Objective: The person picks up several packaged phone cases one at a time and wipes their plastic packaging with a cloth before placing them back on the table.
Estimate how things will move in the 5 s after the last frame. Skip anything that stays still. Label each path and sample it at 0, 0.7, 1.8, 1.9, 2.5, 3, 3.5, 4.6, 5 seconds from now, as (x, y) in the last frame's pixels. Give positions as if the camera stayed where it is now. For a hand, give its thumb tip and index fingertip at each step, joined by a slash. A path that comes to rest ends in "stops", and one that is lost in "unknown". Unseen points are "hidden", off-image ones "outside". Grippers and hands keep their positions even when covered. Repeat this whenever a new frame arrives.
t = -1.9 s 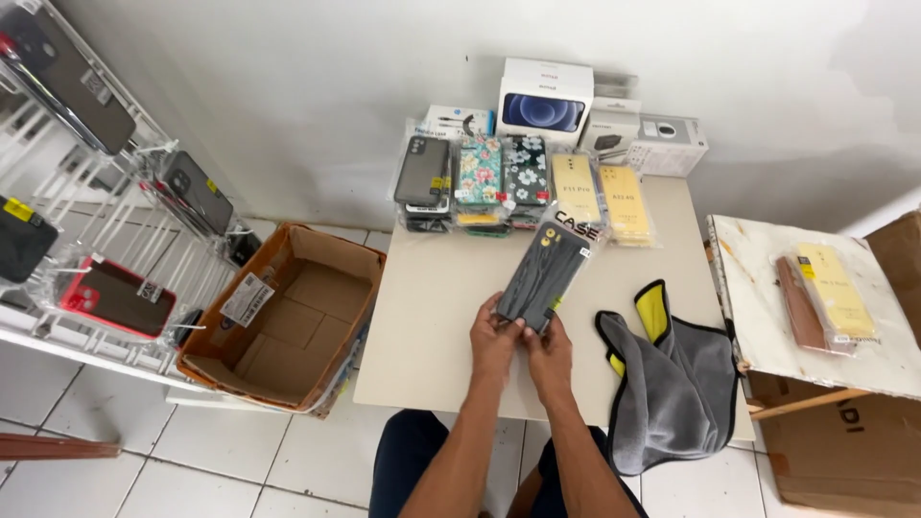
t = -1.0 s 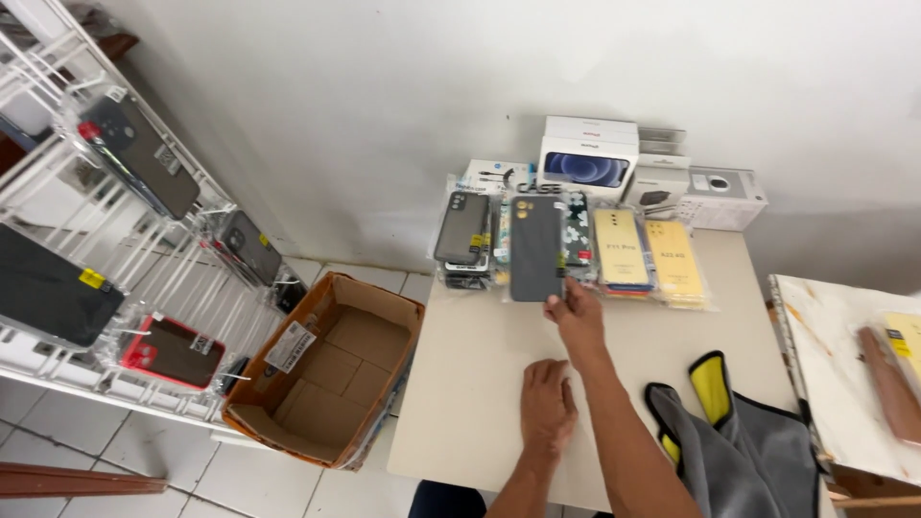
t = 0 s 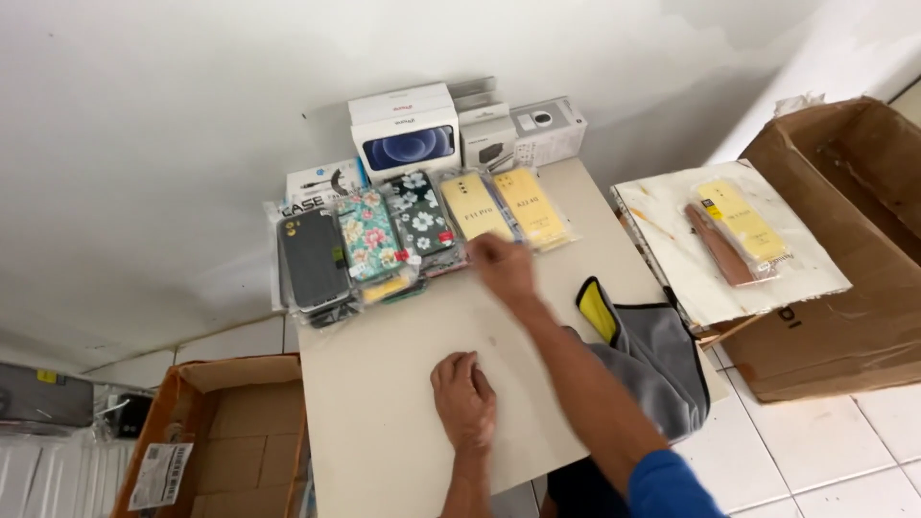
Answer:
yellow and white phone case in plastic sleeve: (743, 219) (755, 210) (608, 326) (578, 342) (475, 373) (462, 371) (452, 406) (460, 416) (456, 389)
left hand: (472, 372)/(478, 357) (475, 345)/(468, 339) (563, 316)/(546, 308) (542, 332)/(526, 326) (472, 378)/(451, 357) (505, 394)/(448, 364) (491, 405)/(455, 369) (436, 419)/(423, 397) (484, 420)/(455, 400)
right hand: (469, 251)/(466, 250) (746, 258)/(769, 241) (614, 351)/(609, 339) (586, 364)/(582, 348) (511, 375)/(508, 360) (501, 388)/(502, 371) (497, 426)/(489, 405) (524, 407)/(527, 369) (564, 373)/(569, 356)

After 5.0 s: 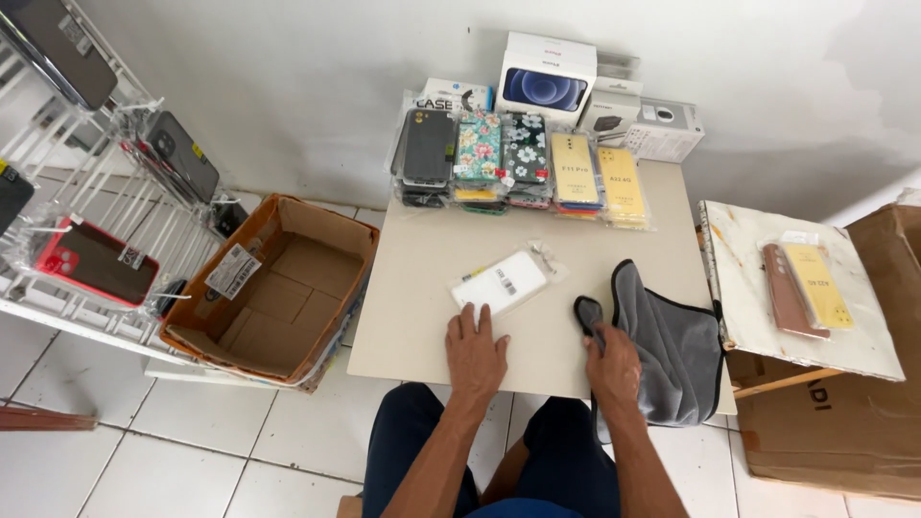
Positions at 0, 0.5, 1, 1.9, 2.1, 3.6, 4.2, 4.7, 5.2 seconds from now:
gray and yellow microfiber cloth: (662, 353) (627, 327) (633, 326) (640, 319) (638, 323) (618, 337) (617, 335) (617, 330) (627, 337)
left hand: (502, 338)/(485, 313) (520, 364)/(505, 332) (527, 368)/(506, 331) (526, 358)/(507, 328) (527, 361)/(508, 330) (529, 368)/(509, 332) (523, 360)/(509, 330) stops
right hand: (584, 339)/(595, 328) (537, 291)/(536, 277) (554, 262)/(556, 266) (561, 241)/(556, 235) (558, 270)/(551, 257) (489, 304)/(478, 309) (481, 300)/(484, 299) (502, 272)/(501, 273) (525, 340)/(517, 333)

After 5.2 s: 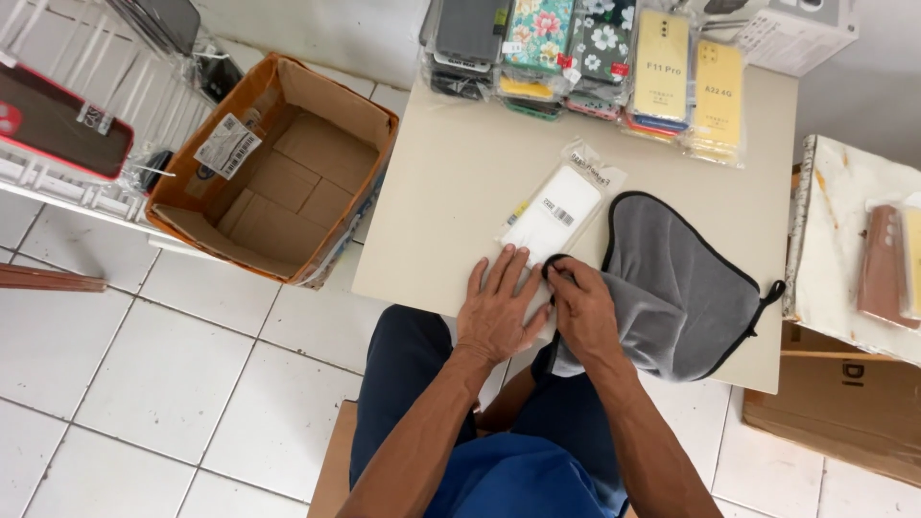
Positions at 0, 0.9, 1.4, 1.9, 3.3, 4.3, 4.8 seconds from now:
yellow and white phone case in plastic sleeve: (553, 214) (553, 217) (554, 216) (557, 216) (558, 214) (582, 249) (552, 257)
gray and yellow microfiber cloth: (673, 288) (693, 298) (699, 288) (696, 279) (690, 270) (712, 342) (693, 343)
left hand: (546, 303)/(540, 267) (550, 301)/(536, 271) (548, 299)/(535, 267) (554, 300)/(544, 264) (553, 298)/(546, 265) (527, 257)/(523, 258) (523, 309)/(518, 281)
right hand: (556, 279)/(547, 268) (589, 240)/(582, 237) (609, 200)/(600, 197) (637, 179)/(631, 167) (623, 196)/(612, 190) (686, 287)/(679, 278) (650, 246)/(653, 235)

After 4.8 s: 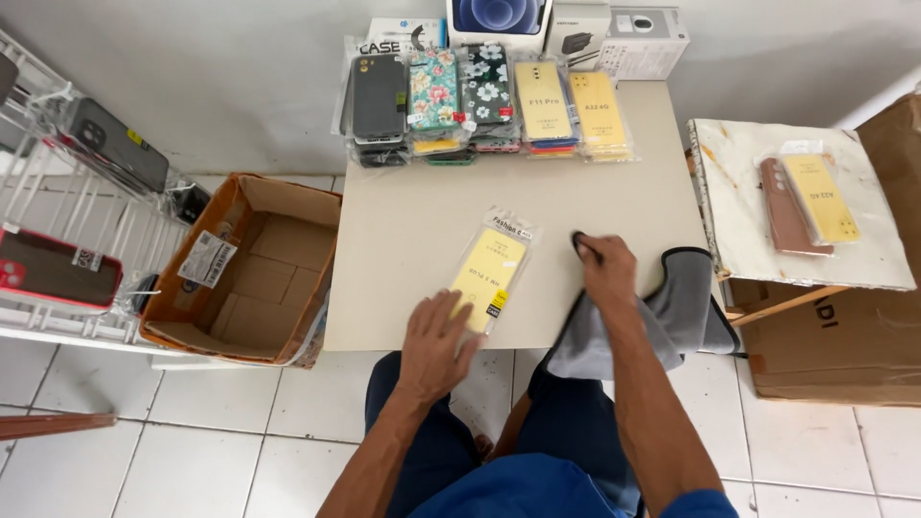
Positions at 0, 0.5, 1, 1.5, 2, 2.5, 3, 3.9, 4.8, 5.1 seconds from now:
gray and yellow microfiber cloth: (648, 324) (627, 297) (621, 292) (602, 294) (616, 304) (624, 311) (624, 312) (584, 316) (591, 315) (597, 310)
left hand: (475, 328)/(465, 304) (489, 345)/(478, 311) (486, 342)/(477, 309) (485, 345)/(477, 311) (487, 350)/(474, 319) (485, 350)/(475, 322) (484, 353)/(479, 325) (476, 351)/(477, 332) (475, 345)/(479, 321) (474, 344)/(480, 320)
right hand: (583, 248)/(582, 239) (544, 211)/(536, 206) (519, 201)/(506, 201) (485, 244)/(477, 248) (520, 281)/(503, 277) (527, 287)/(513, 286) (529, 280)/(519, 277) (455, 299)/(452, 297) (547, 244)/(538, 242) (564, 222)/(554, 216)

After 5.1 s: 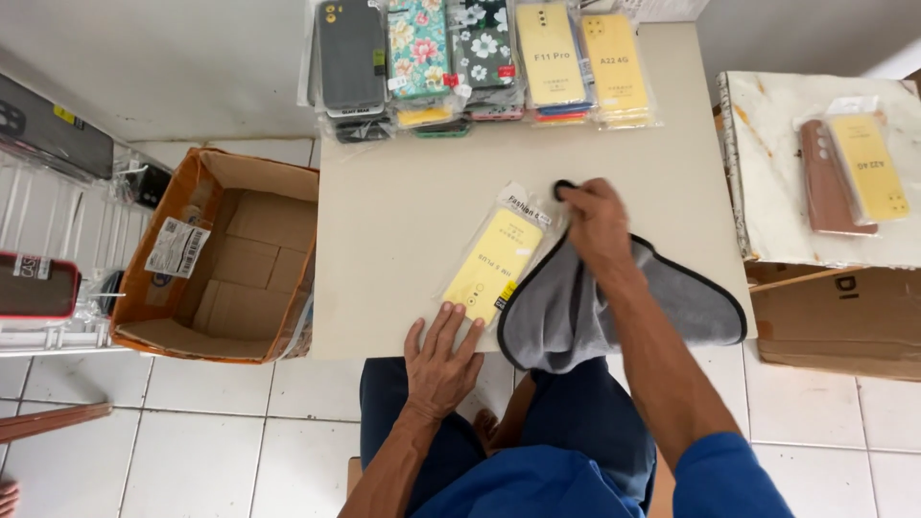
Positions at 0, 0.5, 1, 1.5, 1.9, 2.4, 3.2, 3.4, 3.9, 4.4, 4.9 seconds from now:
yellow and white phone case in plastic sleeve: (494, 265) (491, 266) (503, 256) (492, 273) (503, 330) (505, 338) (499, 342) (501, 317) (509, 338) (511, 314) (502, 270)
gray and yellow microfiber cloth: (612, 299) (600, 288) (785, 207) (661, 233) stops
left hand: (477, 341)/(483, 319) (494, 354)/(480, 321) (506, 304)/(468, 253) (500, 331)/(455, 275) (511, 314)/(462, 267) (487, 266)/(486, 265) (425, 274)/(439, 245) (517, 349)/(484, 280) (512, 364)/(512, 309) (496, 374)/(502, 341) (485, 344)/(479, 309)
right hand: (573, 198)/(562, 191) (614, 165)/(603, 148) outside (528, 279)/(522, 260) (538, 261)/(532, 260) (547, 266)/(533, 280) (560, 257)/(544, 292) (576, 246)/(552, 281) (557, 246)/(570, 213) (581, 224)/(557, 220) (501, 307)/(508, 285)

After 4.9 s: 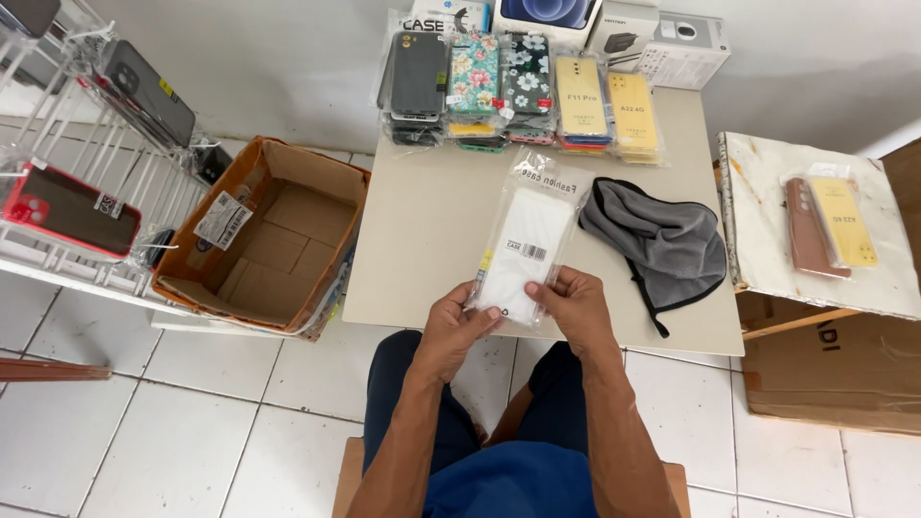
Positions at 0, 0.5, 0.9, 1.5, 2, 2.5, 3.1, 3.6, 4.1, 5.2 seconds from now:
yellow and white phone case in plastic sleeve: (525, 252) (476, 252) (476, 254) (476, 257) (474, 259) (482, 255) (477, 253) (481, 252) (476, 260) (506, 248)
gray and yellow microfiber cloth: (658, 240) (659, 244) (647, 247) (580, 233) (546, 214) (604, 226) (595, 260) (585, 226) (578, 242) (677, 279)
left hand: (506, 307)/(501, 282) (479, 318)/(467, 291) (482, 324)/(460, 293) (484, 331)/(473, 294) (483, 334)/(473, 297) (484, 335)/(476, 296) (487, 343)/(476, 300) (488, 341)/(476, 301) (490, 340)/(478, 300) (448, 266)/(440, 241)
right hand: (519, 286)/(526, 271) (595, 223)/(597, 207) (573, 224)/(572, 216) (517, 194)/(511, 185) (483, 229)/(478, 233) (539, 226)/(532, 222) (523, 254)/(518, 250) (499, 209)/(495, 208) (503, 241)/(499, 239) (604, 247)/(602, 241)

